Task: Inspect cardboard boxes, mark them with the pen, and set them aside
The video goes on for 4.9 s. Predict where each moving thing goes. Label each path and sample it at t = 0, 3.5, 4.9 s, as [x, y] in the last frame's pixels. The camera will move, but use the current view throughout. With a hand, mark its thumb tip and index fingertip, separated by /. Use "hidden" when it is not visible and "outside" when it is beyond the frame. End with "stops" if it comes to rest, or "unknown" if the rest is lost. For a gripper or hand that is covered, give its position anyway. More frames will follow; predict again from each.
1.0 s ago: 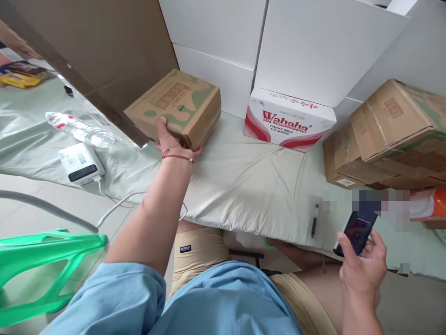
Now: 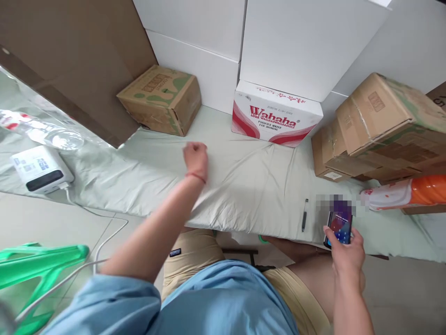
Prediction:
green-patterned cardboard box numbered 2422: [387, 116] [279, 223] [294, 236]

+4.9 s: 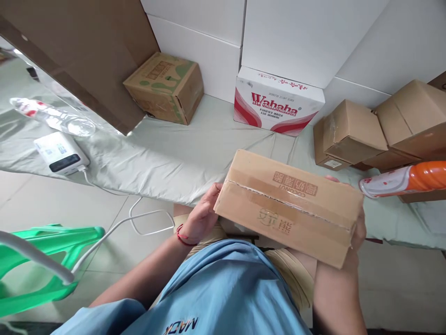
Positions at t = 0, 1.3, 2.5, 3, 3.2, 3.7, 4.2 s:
green-patterned cardboard box numbered 2422: [288, 207] [260, 216] [279, 181] [275, 168] [275, 168] [281, 179] [274, 181]
pen with black grip: hidden hidden hidden hidden [303, 208] [365, 153] [278, 129]
left hand: [220, 202]/[228, 193] [214, 189]/[222, 189] [265, 150]/[268, 137] [306, 234]/[305, 208] [286, 208]/[294, 188] [295, 213]/[286, 208] [286, 199]/[289, 183]
right hand: [362, 200]/[339, 188] [315, 219]/[349, 189] [289, 215]/[282, 221] [306, 206]/[311, 213] [301, 206]/[307, 211] [344, 156]/[350, 158] [261, 128]/[267, 134]

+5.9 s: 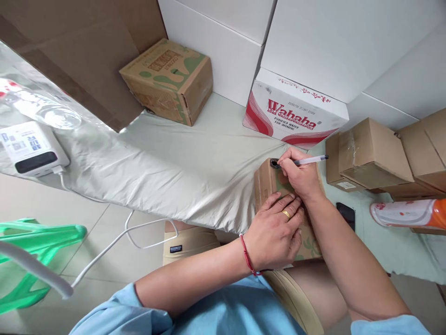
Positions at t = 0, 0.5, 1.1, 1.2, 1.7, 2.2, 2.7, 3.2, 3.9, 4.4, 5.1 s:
green-patterned cardboard box numbered 2422: [286, 207] [286, 207] [286, 207] [286, 207] [287, 206] [286, 206] [286, 204] [296, 204] [298, 206] [297, 205] [272, 192]
black smartphone: [347, 215] [347, 215] [347, 215] [347, 215] [347, 215] [347, 215] [347, 215] [347, 215] [342, 222] [352, 233] [307, 201]
pen with black grip: [302, 161] [310, 159] [308, 159] [309, 160] [302, 162] [301, 160] [318, 156] hidden hidden hidden hidden
left hand: [302, 231]/[306, 211] [302, 231]/[306, 210] [302, 232]/[306, 211] [302, 232]/[306, 211] [302, 231]/[306, 211] [303, 232]/[307, 210] [301, 231]/[306, 212] [303, 230]/[305, 209] [290, 251]/[303, 238] [292, 252]/[304, 237] [289, 251]/[292, 245]
right hand: [284, 161]/[285, 168] [291, 156]/[293, 164] [289, 158]/[293, 166] [289, 158]/[291, 166] [282, 156]/[282, 163] [283, 157]/[283, 163] [297, 148]/[300, 150] [324, 211]/[337, 224] [330, 228]/[347, 238] [347, 238]/[351, 230] [286, 221]/[320, 190]

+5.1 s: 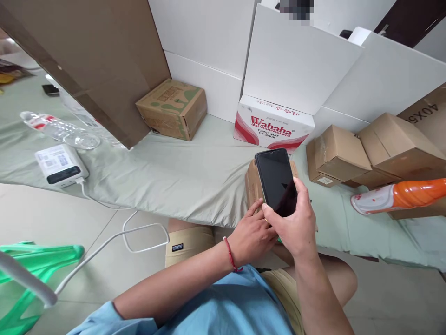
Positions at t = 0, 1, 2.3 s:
green-patterned cardboard box numbered 2422: [259, 188] [280, 197] [180, 166]
black smartphone: [277, 181] [345, 226] [322, 223]
left hand: [276, 234]/[279, 231] [234, 227]/[230, 242] [155, 201]/[159, 200]
right hand: [266, 202]/[291, 177] [333, 230]/[354, 234] [203, 216]/[217, 179]

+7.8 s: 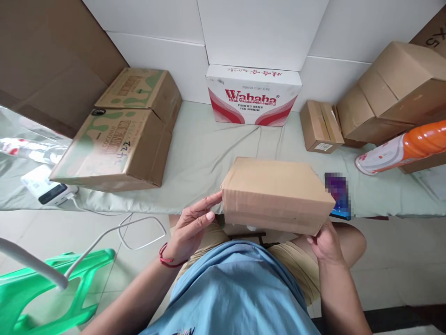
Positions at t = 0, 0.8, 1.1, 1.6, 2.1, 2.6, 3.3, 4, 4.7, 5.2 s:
plain brown cardboard box: [276, 195] [256, 192] [272, 194] [264, 200] [256, 200] [256, 197] [248, 195] stops
pen with black grip: [306, 177] [306, 177] [306, 177] [306, 177] [308, 184] [320, 150] [238, 167] [242, 166] stops
left hand: [213, 211]/[221, 194] [191, 197]/[203, 183] [249, 237]/[255, 200] [230, 215]/[231, 181] [241, 227]/[245, 206] [257, 225]/[254, 201] [224, 221]/[233, 196] stops
right hand: [318, 213]/[305, 212] [282, 221]/[278, 224] [302, 214]/[300, 230] [299, 219]/[302, 246] [304, 184]/[311, 189] [300, 147]/[310, 150] [231, 169]/[230, 175] [236, 167]/[233, 173] [239, 163]/[236, 168] [238, 165]/[236, 169]

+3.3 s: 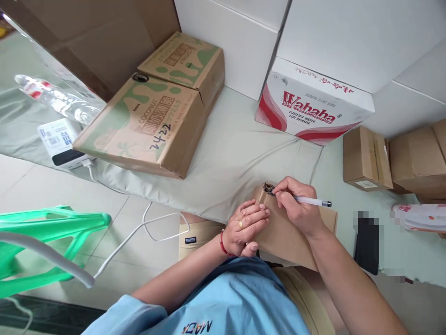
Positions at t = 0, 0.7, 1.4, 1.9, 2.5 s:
pen with black grip: [300, 199] [297, 197] [300, 195] [298, 195] [288, 199]
right hand: [279, 191]/[275, 198] [284, 189]/[277, 195] [286, 185]/[281, 189] [285, 186]/[280, 190] [274, 188]/[271, 191]

